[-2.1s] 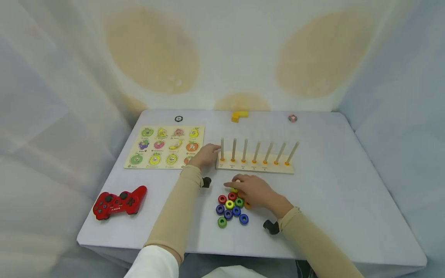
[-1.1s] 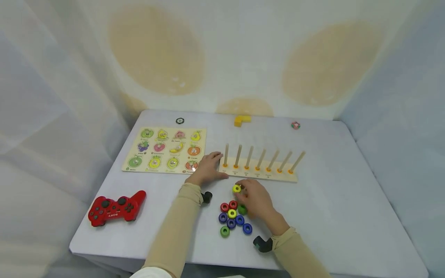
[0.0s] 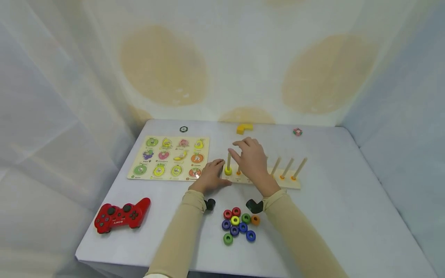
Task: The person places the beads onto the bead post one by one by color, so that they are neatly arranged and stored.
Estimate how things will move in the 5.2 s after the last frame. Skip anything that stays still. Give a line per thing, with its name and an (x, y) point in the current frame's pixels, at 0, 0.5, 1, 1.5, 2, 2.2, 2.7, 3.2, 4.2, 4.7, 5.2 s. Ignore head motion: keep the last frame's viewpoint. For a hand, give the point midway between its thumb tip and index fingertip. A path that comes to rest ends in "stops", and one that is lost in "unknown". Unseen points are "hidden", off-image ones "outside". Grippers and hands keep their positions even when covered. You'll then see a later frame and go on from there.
yellow bead: (235, 220) (235, 220) (236, 217) (238, 206) (242, 166) (234, 151) (228, 167) stops
red bead: (236, 212) (236, 212) (236, 212) (236, 212) (236, 212) (236, 212) (236, 212) (236, 212) (238, 193) (246, 150) (243, 151)
right hand: (233, 147) (240, 202) (236, 220) (239, 208) (241, 167) (235, 154) (231, 150) (236, 186) (238, 194) (247, 153) (244, 152)

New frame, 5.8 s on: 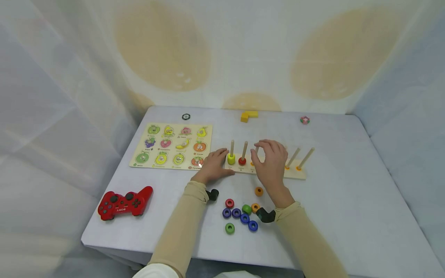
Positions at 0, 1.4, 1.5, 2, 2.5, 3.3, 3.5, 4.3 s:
red bead: (229, 203) (233, 189) (239, 176) (247, 141) (243, 157) stops
purple bead: (236, 213) (236, 213) (236, 213) (236, 213) (236, 213) (235, 201) (240, 196) (264, 145)
right hand: (253, 149) (234, 188) (239, 176) (247, 141) (248, 140) (234, 202) (237, 198) (261, 147)

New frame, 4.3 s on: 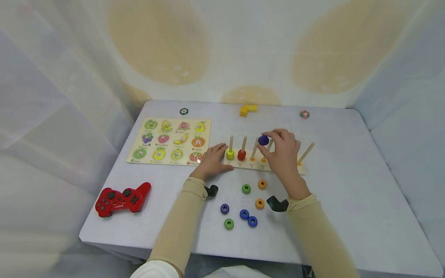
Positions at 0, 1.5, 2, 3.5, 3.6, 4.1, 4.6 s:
purple bead: (264, 141) (252, 158) stops
purple bead: (225, 208) (225, 208) (235, 185) (253, 154) stops
blue bead: (245, 215) (245, 215) (245, 215) (245, 215) (245, 215) (244, 213) (254, 196)
right hand: (260, 143) (222, 208) (235, 186) (261, 152) (256, 166) (242, 215) (252, 198)

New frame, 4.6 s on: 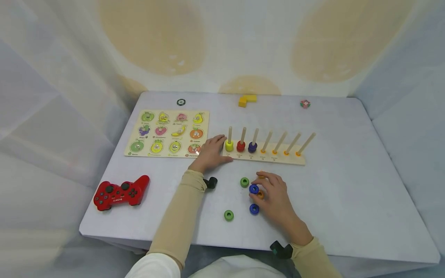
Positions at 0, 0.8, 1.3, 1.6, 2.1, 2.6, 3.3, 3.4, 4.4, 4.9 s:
green bead: (245, 182) (261, 149) stops
green bead: (229, 215) (229, 215) (229, 215) (229, 215) (229, 215) (247, 185) (271, 130) (271, 130) (265, 146) (265, 146)
right hand: (251, 191) (262, 153) (274, 131) (257, 164) (230, 215) (248, 187) (274, 133) (274, 133) (266, 160) (263, 174)

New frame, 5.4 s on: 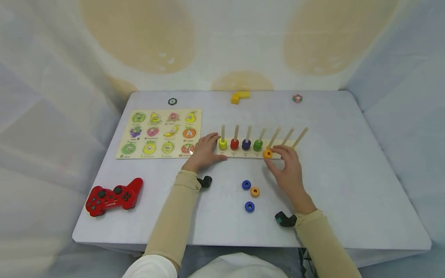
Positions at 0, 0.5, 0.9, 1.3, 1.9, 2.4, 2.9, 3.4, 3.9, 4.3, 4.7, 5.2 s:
orange bead: (268, 154) (279, 127) (269, 148) stops
orange bead: (255, 192) (255, 192) (255, 192) (255, 192) (256, 191) (273, 159) (279, 129) (270, 145) stops
blue bead: (250, 207) (250, 207) (250, 207) (250, 207) (250, 207) (250, 207) (250, 207) (250, 207) (250, 207) (254, 193) (289, 137) (293, 129)
right hand: (269, 155) (280, 129) (281, 129) (274, 150) (256, 192) (273, 160) (280, 130) (280, 135) (249, 205) (255, 192) (287, 140) (295, 130)

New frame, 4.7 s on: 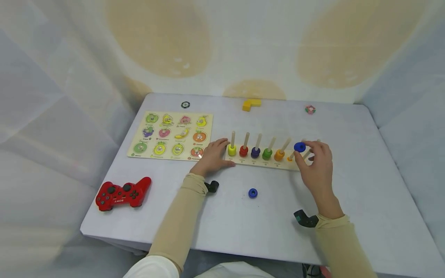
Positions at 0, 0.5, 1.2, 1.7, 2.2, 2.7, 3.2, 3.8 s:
blue bead: (300, 147) (305, 139) (290, 158) stops
blue bead: (253, 193) (253, 193) (253, 193) (253, 193) (254, 192) (303, 152) (309, 141) (307, 139)
right hand: (298, 150) (307, 140) (301, 147) (264, 177) (257, 194) (303, 155) (312, 143) (309, 140)

